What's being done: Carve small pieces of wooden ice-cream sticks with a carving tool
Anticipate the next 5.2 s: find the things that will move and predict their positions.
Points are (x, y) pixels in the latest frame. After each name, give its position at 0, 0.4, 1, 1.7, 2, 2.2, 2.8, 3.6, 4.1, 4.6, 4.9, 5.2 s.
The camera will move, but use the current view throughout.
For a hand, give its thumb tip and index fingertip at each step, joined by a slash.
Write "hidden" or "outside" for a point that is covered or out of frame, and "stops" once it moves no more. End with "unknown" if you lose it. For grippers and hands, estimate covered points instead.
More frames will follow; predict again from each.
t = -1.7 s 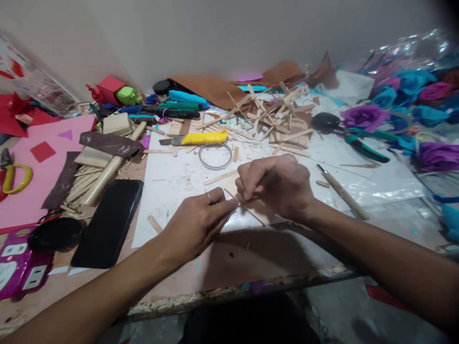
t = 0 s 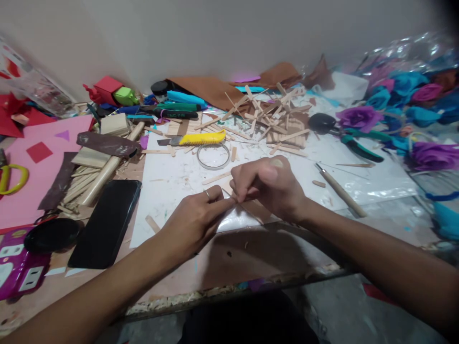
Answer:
wooden-handled carving tool: (261, 180) (258, 171) (256, 173) (259, 176) (262, 172) (256, 168) (264, 172) (281, 166) (251, 167) (249, 160) stops
wooden ice-cream stick: (239, 201) (241, 199) (241, 200) (235, 201) (236, 201) (241, 201) (240, 201) (243, 199) (236, 196) (231, 196) stops
left hand: (226, 213)/(240, 209) (226, 211)/(241, 202) (229, 211)/(239, 206) (228, 211)/(238, 211) (228, 211)/(239, 210) (230, 209)/(240, 204) (229, 211)/(241, 207) (230, 208)/(240, 204) (226, 203)/(233, 199) (229, 200)/(227, 204) (227, 199)/(224, 206) (225, 200)/(225, 206)
right hand: (259, 161)/(249, 204) (264, 124)/(250, 181) (267, 134)/(248, 191) (237, 168)/(249, 208) (237, 162)/(245, 202) (264, 126)/(255, 179) (260, 143)/(280, 189) (296, 117)/(297, 172) (235, 175)/(238, 177) (236, 195)/(240, 199) (232, 197)/(243, 202) (228, 197)/(244, 203)

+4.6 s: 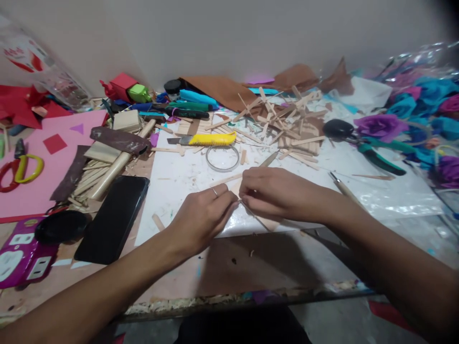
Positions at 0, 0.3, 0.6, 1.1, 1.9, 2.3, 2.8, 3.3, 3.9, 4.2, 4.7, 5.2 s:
wooden-handled carving tool: (266, 162) (266, 162) (266, 162) (266, 162) (260, 168) (265, 171) (269, 181) (319, 152) (294, 169) (297, 177) (308, 170) (297, 171)
wooden ice-cream stick: (240, 201) (238, 199) (237, 200) (236, 198) (243, 197) (240, 192) (244, 183) (253, 194) (257, 204) (261, 211) stops
left hand: (237, 204)/(234, 208) (235, 203)/(232, 210) (233, 205)/(232, 210) (231, 204)/(230, 209) (235, 203)/(236, 207) (232, 200)/(240, 183) (226, 197)/(239, 178) (244, 226)/(254, 202) (251, 249)/(270, 216) (250, 247)/(268, 219) (252, 247)/(270, 220) (254, 247)/(270, 219)
right hand: (245, 200)/(249, 204) (241, 201)/(252, 207) (238, 202)/(253, 209) (238, 198)/(250, 207) (261, 169)/(256, 171) (259, 178)/(263, 181) (260, 193)/(272, 197) (328, 114)/(299, 171) (323, 111)/(283, 182) (338, 115)/(282, 179) (349, 97)/(308, 190) (318, 118)/(291, 193)

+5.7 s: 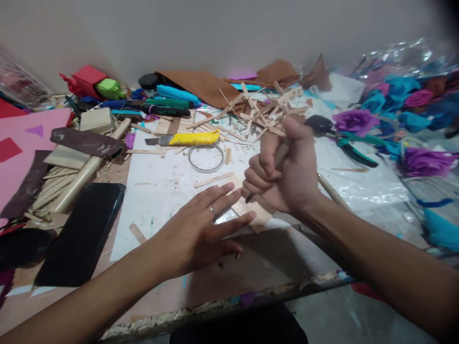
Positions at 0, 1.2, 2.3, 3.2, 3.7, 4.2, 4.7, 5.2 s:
wooden-handled carving tool: (273, 165) (276, 169) (269, 184) (278, 184) (270, 178) (271, 175) (251, 187) hidden
wooden ice-cream stick: (250, 204) (250, 205) (242, 205) (252, 218) (259, 229) (256, 225) (252, 220) (233, 189)
small square wooden board: (248, 203) (248, 203) (248, 203) (248, 203) (256, 228) (255, 224) stops
left hand: (238, 246)/(253, 219) (240, 247)/(252, 219) (241, 249)/(257, 217) (245, 249)/(257, 217) (240, 254)/(250, 225) (237, 235)/(245, 230) (228, 229)/(231, 230) (219, 211)/(223, 221)
right hand: (290, 101)/(281, 173) (298, 108)/(289, 184) (272, 154)/(267, 207) (282, 147)/(268, 203) (288, 111)/(275, 159) (286, 112)/(281, 149) (243, 150)/(245, 157) (236, 189)/(241, 205)

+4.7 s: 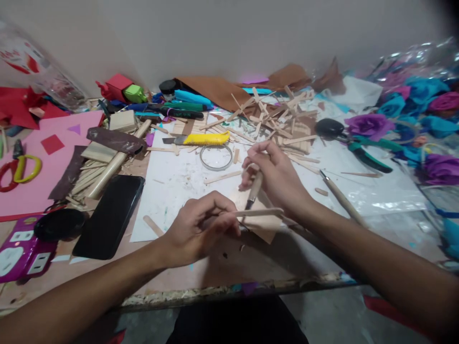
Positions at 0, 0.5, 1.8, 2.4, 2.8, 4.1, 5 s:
wooden-handled carving tool: (256, 184) hidden (269, 183) (272, 185) (273, 200) (270, 202) (273, 207)
wooden ice-cream stick: (255, 213) (238, 184) (235, 199) (236, 197) (236, 202) (233, 205) (234, 212)
left hand: (232, 220)/(235, 221) (224, 203)/(228, 212) (229, 207)/(233, 218) (228, 207)/(230, 213) (214, 214)/(227, 204) (214, 216)/(224, 208) (219, 219)/(227, 220)
right hand: (250, 150)/(251, 156) (240, 183)/(245, 200) (239, 192)/(269, 194) (244, 198)/(243, 196) (242, 215)/(242, 201) (238, 211)/(246, 204) (240, 218)/(244, 210)

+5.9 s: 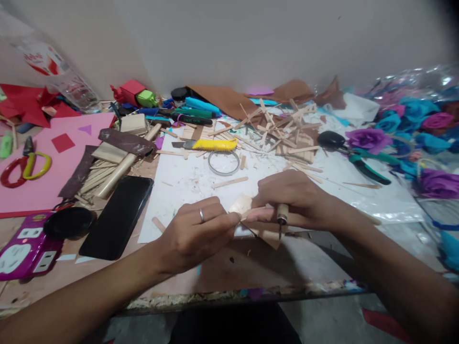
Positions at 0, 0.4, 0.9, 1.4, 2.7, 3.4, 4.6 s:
wooden-handled carving tool: (283, 211) (277, 209) (272, 202) (261, 173) (282, 192) (284, 194) (280, 198)
right hand: (252, 223)/(261, 218) (252, 219)/(259, 217) (247, 216)/(274, 216) (255, 182)/(244, 166) (264, 209)/(255, 218) (265, 210)/(256, 220) (255, 213)/(253, 222)

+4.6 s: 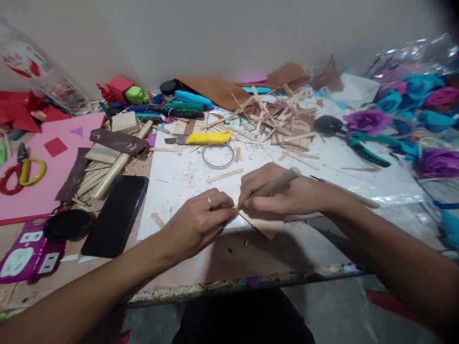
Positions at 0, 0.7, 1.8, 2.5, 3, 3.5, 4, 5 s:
wooden-handled carving tool: (273, 186) (273, 181) (283, 167) (279, 199) (260, 216) (277, 199) (297, 179) (303, 189)
wooden ice-cream stick: (239, 208) (245, 208) (250, 204) (246, 206) (246, 204) (248, 204) (250, 203) (250, 200)
left hand: (228, 218)/(241, 218) (236, 221)/(250, 220) (241, 215)/(233, 226) (244, 209)/(233, 227) (240, 212)/(246, 225) (238, 215)/(243, 225) (240, 213)/(240, 224) (239, 207)/(234, 222)
right hand: (248, 203)/(246, 213) (229, 179)/(272, 202) (291, 121)/(292, 182) (278, 197)/(304, 218) (258, 250)/(300, 258) unknown

